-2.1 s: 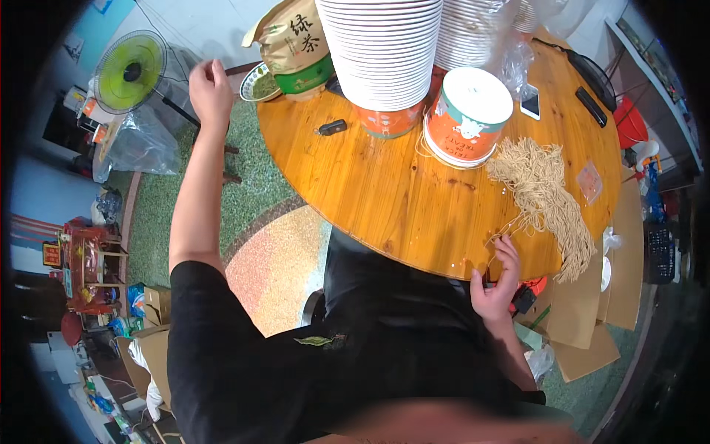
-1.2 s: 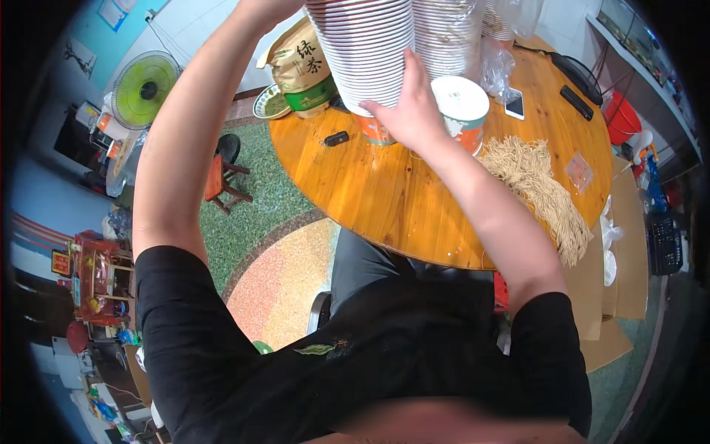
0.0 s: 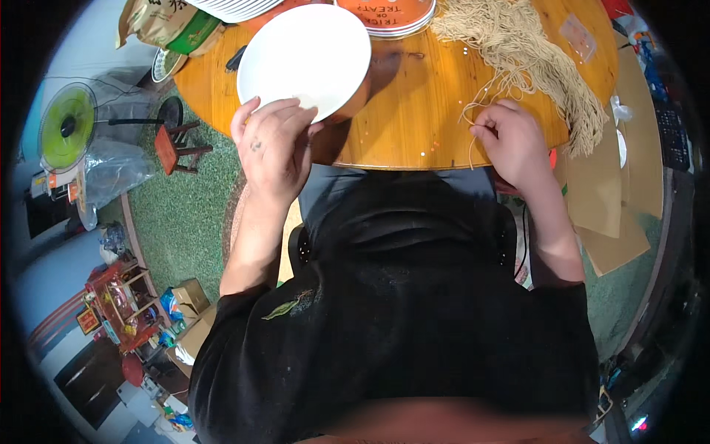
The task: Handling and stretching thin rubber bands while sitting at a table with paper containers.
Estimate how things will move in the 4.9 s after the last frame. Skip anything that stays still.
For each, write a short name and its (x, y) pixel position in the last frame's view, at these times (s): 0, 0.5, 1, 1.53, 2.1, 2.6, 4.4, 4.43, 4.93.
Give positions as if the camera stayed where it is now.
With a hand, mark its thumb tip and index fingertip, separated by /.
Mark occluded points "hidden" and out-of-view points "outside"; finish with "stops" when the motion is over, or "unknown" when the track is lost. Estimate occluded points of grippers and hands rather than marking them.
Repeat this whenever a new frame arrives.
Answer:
orange paper bucket with white interior: (305, 64) (306, 67) (306, 67) (306, 67) (278, 53) (291, 63) (299, 78) (297, 78) (291, 67)
thin beige elastic string: (470, 117) (429, 124) (420, 120) (443, 130) (358, 295) (396, 360) (355, 90) stops
left hand: (317, 123)/(312, 110) (418, 177)/(396, 117) (371, 172)/(376, 166) (357, 197)/(352, 192) (409, 83)/(359, 67) (322, 120)/(321, 96) (335, 91)/(337, 83) (334, 91)/(335, 82) (349, 100)/(347, 92)
right hand: (478, 129)/(486, 125) (430, 121)/(429, 120) (408, 176)/(415, 160) (370, 197)/(369, 190) (397, 293)/(398, 293) (404, 325)/(412, 314) (361, 93)/(359, 91) (361, 93)/(359, 92) (358, 109)/(360, 106)

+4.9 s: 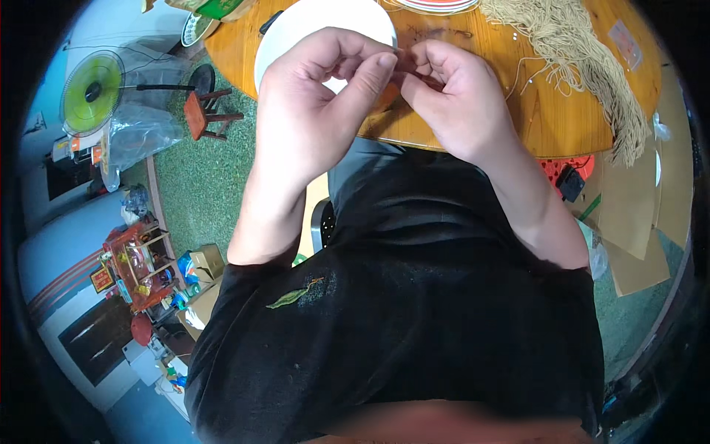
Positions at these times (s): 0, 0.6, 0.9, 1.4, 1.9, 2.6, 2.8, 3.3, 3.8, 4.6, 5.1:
orange paper bucket with white interior: (324, 28) (339, 47) (333, 38) (343, 41) (339, 46) (334, 52) (334, 52) (334, 52) (334, 52) (327, 67) (325, 66)
thin beige elastic string: (397, 58) (440, 99) (421, 61) (408, 72) (411, 68) (413, 57) (413, 69) (414, 69) (405, 73) (392, 82) (389, 73)
left hand: (388, 66)/(386, 58) (389, 86)/(394, 64) (389, 80)/(392, 63) (406, 85)/(406, 77) (405, 68)/(397, 75) (407, 63)/(405, 63) (401, 71)/(402, 52) (404, 79)/(402, 69) (409, 84)/(401, 78) (389, 83)/(380, 84) (373, 41)/(377, 45)
right hand: (397, 79)/(399, 77) (452, 97)/(456, 90) (437, 65)/(442, 52) (412, 72)/(422, 61) (418, 88)/(425, 83) (418, 73)/(412, 65) (430, 68)/(410, 68) (430, 74)/(408, 71) (409, 86)/(400, 77) (410, 78)/(415, 63) (405, 92)/(410, 87)

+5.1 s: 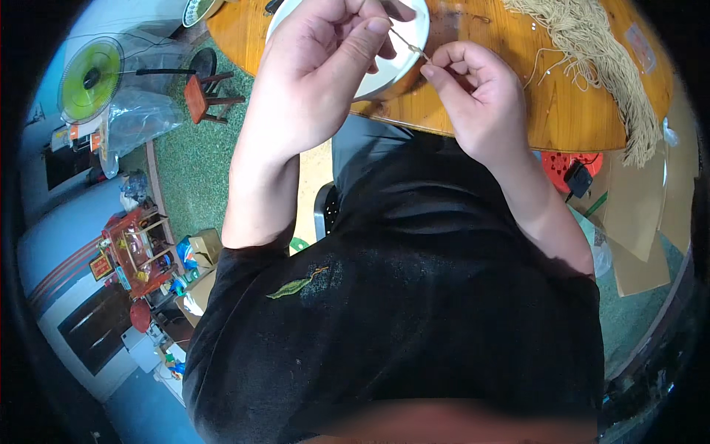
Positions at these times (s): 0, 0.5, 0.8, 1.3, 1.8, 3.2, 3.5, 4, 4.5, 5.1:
orange paper bucket with white interior: (349, 31) (338, 26) (344, 12) (334, 31) (326, 24) (341, 12) (346, 13) (351, 21) stops
thin beige elastic string: (413, 48) (426, 41) (439, 63) (415, 30) (394, 23) (409, 42) (415, 40) (421, 43) (420, 32) (422, 36)
left hand: (403, 10)/(407, 15) (384, 30)/(391, 37) (425, 51)/(417, 56) (405, 33)/(416, 47) (375, 1)/(385, 15) (401, 24)/(397, 36) (406, 23)/(397, 34) (411, 33)/(404, 41) (412, 23)/(404, 39) (417, 26)/(410, 41)
right hand: (426, 71)/(431, 66) (467, 29)/(466, 24) (436, 23)/(434, 8) (428, 74)/(421, 53) (408, 53)/(409, 31) (417, 77)/(417, 68) (419, 86)/(421, 66) (420, 95)/(422, 81) (417, 91)/(425, 65) (425, 85)/(428, 79)

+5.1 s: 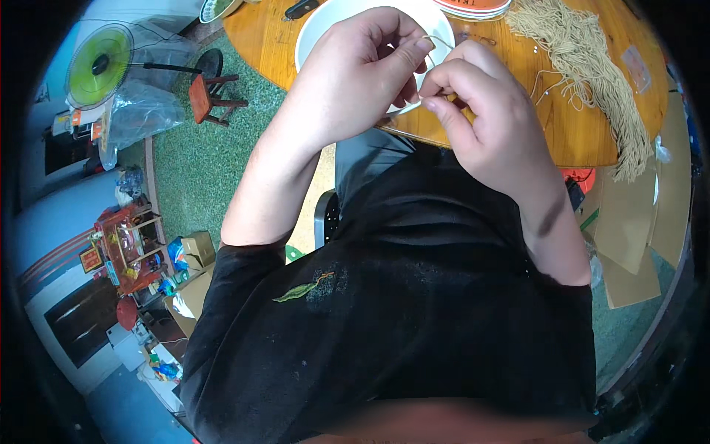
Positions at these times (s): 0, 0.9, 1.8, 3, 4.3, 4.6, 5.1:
orange paper bucket with white interior: (375, 39) (373, 34) (402, 27) (416, 31) (425, 30) (402, 29) (360, 30)
thin beige elastic string: (435, 55) (446, 63) (471, 83) (484, 90) (498, 112) (452, 126) (458, 105)
left hand: (431, 47)/(423, 59) (431, 43)/(424, 56) (476, 76)/(484, 55) (481, 68)/(478, 68) (465, 114)/(474, 102) (397, 106)/(406, 97) (288, 72)/(293, 63)
right hand: (435, 100)/(438, 95) (465, 60)/(454, 58) (498, 67)/(480, 61) (482, 86)/(488, 85) (496, 122)/(505, 123) (492, 154)/(492, 134) (542, 141)/(544, 140)

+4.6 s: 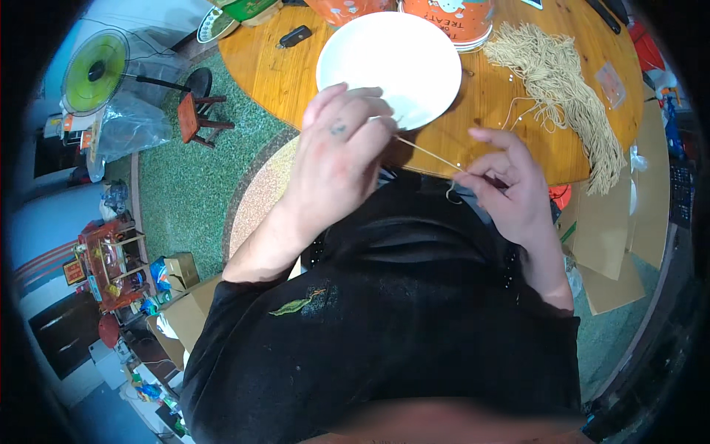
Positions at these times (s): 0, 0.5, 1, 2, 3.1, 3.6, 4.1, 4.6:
orange paper bucket with white interior: (388, 67) (351, 65) (355, 58) (381, 62) (376, 71) (381, 68) (378, 64) (382, 72)
thin beige elastic string: (430, 154) (437, 134) (481, 53) (494, 85) (453, 90) (456, 85) (462, 82) (473, 110)
left hand: (381, 138)/(390, 130) (283, 102)/(289, 94) (369, 133)/(352, 104) (364, 126)/(375, 109) (399, 116)/(396, 95) (421, 118)/(406, 105) (415, 128)/(399, 90) (463, 147)/(455, 120)
right hand: (468, 179)/(467, 160) (515, 164)/(517, 162) (594, 82)/(560, 54) (512, 82)/(492, 60) (455, 87)/(437, 77) (456, 90)/(439, 83) (456, 86)/(442, 78) (499, 99)/(476, 73)

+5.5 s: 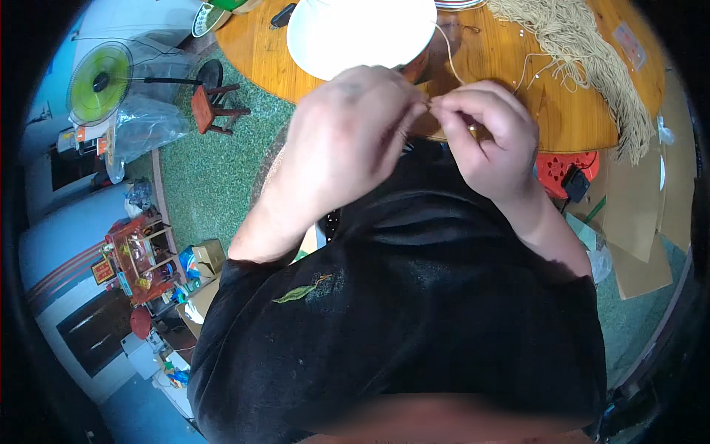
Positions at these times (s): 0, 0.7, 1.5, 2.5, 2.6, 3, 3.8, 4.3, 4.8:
orange paper bucket with white interior: (362, 30) (366, 33) (360, 33) (354, 31) (353, 31) (352, 31) (358, 27) (346, 28) (345, 27)
thin beige elastic string: (453, 64) (449, 39) (446, 36) (418, 42) (415, 42) (416, 37) (426, 50) (420, 39) (412, 38)
left hand: (403, 109)/(413, 99) (403, 51)/(411, 41) (408, 66)/(405, 66) (407, 48)/(399, 46) (407, 42)/(398, 40) (406, 50)/(411, 30) (415, 59)/(406, 44) (408, 32)/(412, 43) (404, 22)/(396, 37)
right hand: (438, 111)/(442, 101) (424, 77)/(430, 71) (421, 72)/(430, 69) (434, 43)/(444, 35) (428, 45)/(435, 33) (431, 43)/(442, 38) (435, 62)/(443, 24) (424, 56)/(431, 37) (429, 54)/(438, 53)

